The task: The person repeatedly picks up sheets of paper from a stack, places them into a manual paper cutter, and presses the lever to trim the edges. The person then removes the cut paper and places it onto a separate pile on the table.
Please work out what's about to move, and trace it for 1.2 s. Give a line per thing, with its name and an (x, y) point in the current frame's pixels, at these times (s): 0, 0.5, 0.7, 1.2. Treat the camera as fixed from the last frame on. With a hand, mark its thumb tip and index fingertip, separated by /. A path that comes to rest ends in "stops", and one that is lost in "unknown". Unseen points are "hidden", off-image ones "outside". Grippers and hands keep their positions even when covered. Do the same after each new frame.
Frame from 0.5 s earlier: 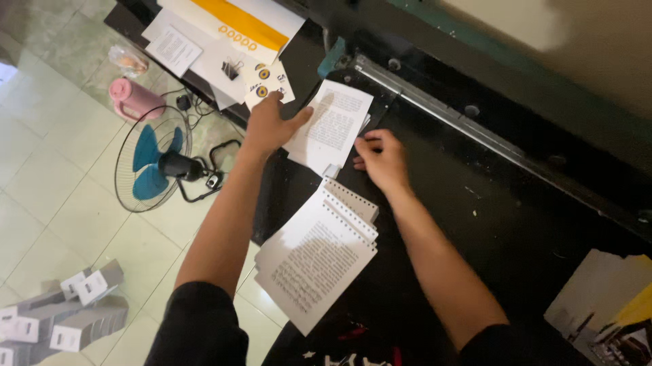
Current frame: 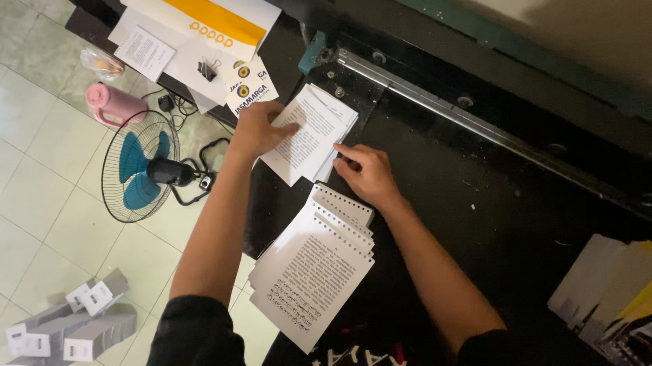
right hand: (337, 167)/(334, 151) (339, 167)/(335, 148) (336, 165)/(331, 148) (355, 153)/(353, 138)

